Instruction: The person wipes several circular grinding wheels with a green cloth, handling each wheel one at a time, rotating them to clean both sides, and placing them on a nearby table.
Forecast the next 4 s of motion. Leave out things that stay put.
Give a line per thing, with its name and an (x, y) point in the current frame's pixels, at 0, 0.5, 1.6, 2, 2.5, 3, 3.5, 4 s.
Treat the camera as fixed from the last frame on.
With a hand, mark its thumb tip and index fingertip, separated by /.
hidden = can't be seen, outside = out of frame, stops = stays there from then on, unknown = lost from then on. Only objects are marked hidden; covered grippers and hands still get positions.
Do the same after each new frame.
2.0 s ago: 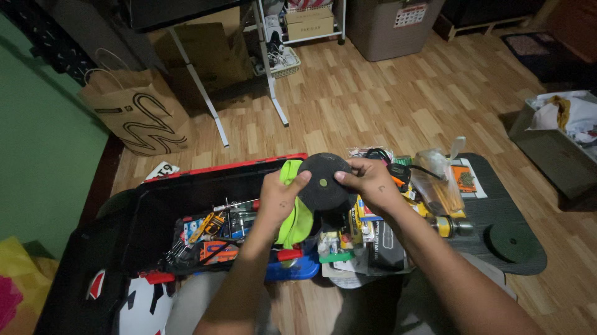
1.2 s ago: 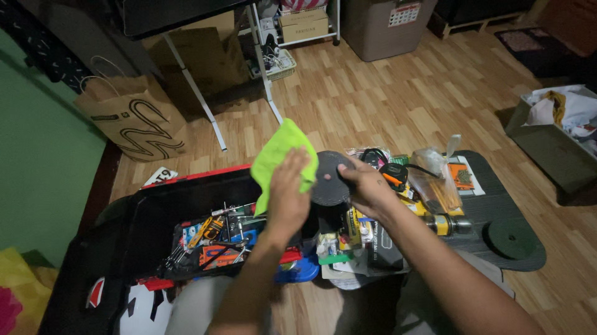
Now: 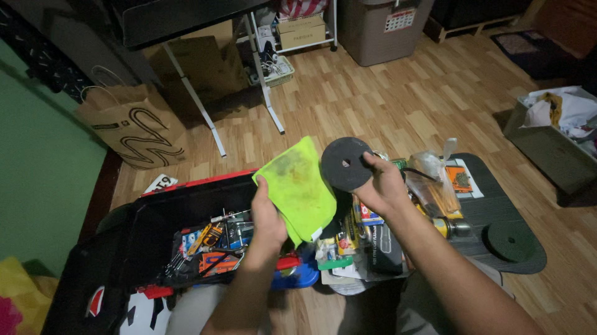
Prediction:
lime green cloth: (298, 190) (286, 154) (321, 190) (307, 190) (333, 185) (320, 204) (307, 202) (323, 190)
dark gray grinding wheel: (347, 164) (327, 179) (351, 168) (359, 167) (357, 169) (356, 170) (377, 167) hidden
left hand: (261, 176)/(287, 165) (304, 177)/(298, 154) (309, 186)/(317, 172) (289, 181)/(300, 171) (347, 200)/(351, 186) (287, 180)/(316, 178) (277, 180)/(301, 177) (321, 197)/(338, 190)
right hand: (366, 154)/(347, 147) (347, 162)/(325, 160) (381, 142)/(350, 144) (392, 141)/(357, 138) (372, 156)/(360, 145) (383, 147)/(359, 139) (392, 142)/(379, 139) (333, 170)/(341, 156)

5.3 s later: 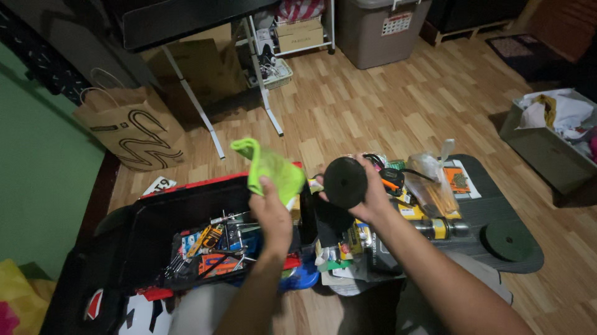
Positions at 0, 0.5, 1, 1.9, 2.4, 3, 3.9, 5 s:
lime green cloth: (272, 173) (333, 176) (297, 180) (313, 166) (336, 175) (326, 173) (308, 182) (299, 185)
dark gray grinding wheel: (344, 182) (343, 187) (343, 191) (329, 198) (345, 199) (347, 193) (350, 184) (396, 164)
left hand: (266, 177)/(275, 167) (352, 196)/(355, 182) (277, 173)/(295, 165) (322, 182)/(313, 163) (323, 189)/(333, 178) (343, 193)/(340, 171) (274, 178)/(296, 168) (258, 180)/(282, 168)
right hand: (360, 154)/(330, 163) (361, 168)/(343, 168) (357, 161)/(329, 173) (331, 173)/(316, 177) (350, 163)/(329, 165) (346, 170)/(330, 171) (364, 156)/(342, 162) (417, 148)/(404, 148)

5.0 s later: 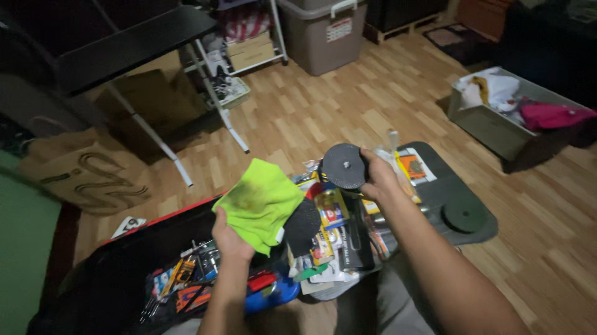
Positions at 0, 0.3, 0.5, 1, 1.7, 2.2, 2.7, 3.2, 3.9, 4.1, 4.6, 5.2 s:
lime green cloth: (259, 203) (262, 205) (286, 206) (347, 206) (378, 207) (374, 211) (371, 209) (370, 209) (285, 190) (259, 202) (232, 202) (230, 204)
dark gray grinding wheel: (346, 166) (374, 166) (402, 179) (475, 209) (466, 220) (468, 218) (468, 219) (461, 211) stops
left hand: (218, 206)/(240, 190) (223, 204)/(246, 190) (248, 198)/(270, 187) (314, 193)/(332, 186) (347, 192)/(366, 186) (342, 195)/(360, 190) (341, 194)/(359, 190) (339, 193)/(358, 189) (248, 183)/(269, 171) (219, 198)/(241, 183) (189, 206)/(209, 186) (188, 209)/(207, 190)
right hand: (363, 148)/(352, 149) (397, 149)/(387, 147) (427, 171)/(421, 168) (500, 218)/(500, 216) (484, 235)/(487, 234) (475, 221)/(497, 217) (463, 239)/(455, 204) (458, 234)/(461, 190) (348, 193)/(345, 187) (319, 204)/(315, 199) (314, 233)/(291, 201) (313, 228)/(288, 200)

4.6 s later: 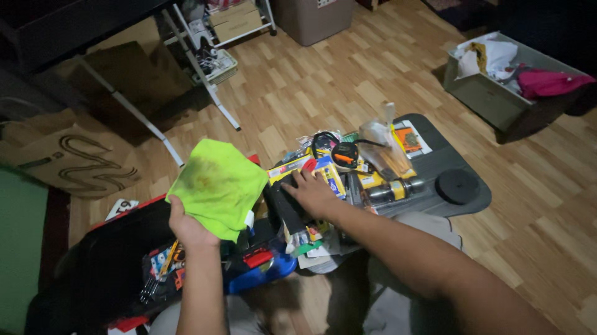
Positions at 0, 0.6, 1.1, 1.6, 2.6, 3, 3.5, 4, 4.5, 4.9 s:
lime green cloth: (218, 187) (216, 189) (212, 190) (212, 189) (211, 190) (212, 189) (220, 190) (256, 182) (258, 179) (282, 193)
yellow-labeled grinding wheel: (284, 195) (284, 195) (292, 186) (290, 178) (292, 174) (283, 170) (286, 170) (284, 177) (290, 177) (288, 181)
left hand: (170, 194)/(192, 171) (170, 197)/(190, 175) (165, 198)/(187, 175) (165, 198)/(189, 176) (165, 198)/(187, 176) (166, 197)/(190, 174) (173, 194)/(199, 171) (238, 187)/(255, 176) (289, 194)/(275, 168) (267, 191)/(279, 180)
right hand: (309, 215)/(283, 183) (307, 210)/(280, 182) (300, 210)/(287, 169) (290, 196)/(286, 172) (297, 173)/(293, 168) (294, 167)/(286, 153) (296, 157)/(277, 156) (297, 148)/(268, 157) (294, 154)/(260, 168) (307, 146)/(279, 156)

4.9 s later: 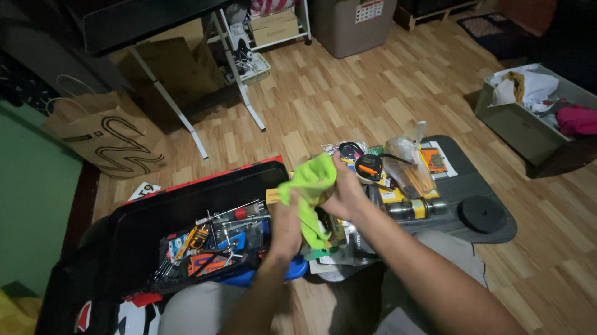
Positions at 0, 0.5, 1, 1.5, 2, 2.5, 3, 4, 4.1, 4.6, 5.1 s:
lime green cloth: (310, 194) (292, 184) (303, 185) (296, 197) (288, 174) (299, 169) (315, 182) (280, 190) (285, 197) (303, 167) (287, 187)
yellow-labeled grinding wheel: (313, 184) (309, 188) (322, 179) (334, 171) (322, 193) (326, 190) (337, 163) (332, 160) (331, 163) (326, 172) (327, 166)
left hand: (296, 190)/(307, 181) (285, 183)/(286, 164) (322, 197)/(321, 177) (261, 190)/(285, 180) (310, 188)/(304, 164) (318, 192)/(305, 166) (309, 192)/(318, 192) (256, 173)/(265, 165) (257, 172)/(266, 167) (304, 201)/(309, 170) (263, 178)/(278, 172)
right hand: (339, 152)/(311, 158) (320, 162)/(292, 166) (332, 161)/(306, 170) (351, 146)/(323, 152) (321, 158)/(299, 169) (324, 161)/(302, 164) (346, 143)/(323, 151) (354, 136)/(321, 139) (346, 139)/(318, 144) (340, 146)/(322, 153) (345, 144)/(325, 149)

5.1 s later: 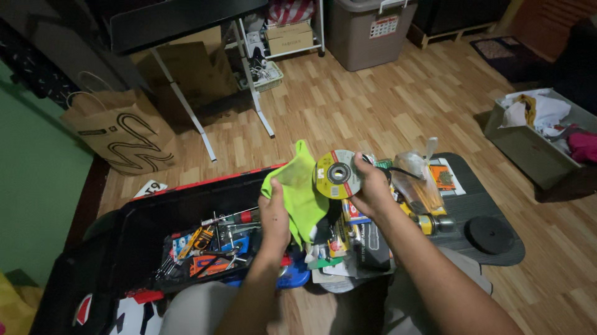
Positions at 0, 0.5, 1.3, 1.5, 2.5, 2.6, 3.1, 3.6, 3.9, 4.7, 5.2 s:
lime green cloth: (298, 192) (309, 175) (311, 191) (300, 194) (302, 204) (302, 206) (285, 188) (313, 211) (301, 196) (305, 205) (310, 203)
yellow-labeled grinding wheel: (339, 174) (333, 181) (348, 164) (352, 162) (332, 185) (332, 185) (333, 183) (345, 175) (340, 177) (335, 181) (326, 173)
left hand: (275, 181)/(290, 176) (315, 201)/(316, 171) (287, 183)/(299, 179) (264, 180)/(282, 173) (295, 181)/(286, 173) (296, 182)/(295, 174) (284, 184)/(277, 166) (328, 225)/(342, 197) (307, 205)/(307, 174) (304, 201)/(306, 175) (328, 217)/(329, 178)
right hand: (358, 153)/(338, 157) (348, 158)/(328, 163) (371, 148)/(359, 136) (384, 143)/(362, 131) (357, 152)/(315, 162) (356, 151)/(313, 161) (356, 154)/(320, 161) (371, 150)/(338, 157) (367, 150)/(334, 155) (353, 156)/(327, 161) (345, 163)/(317, 163)

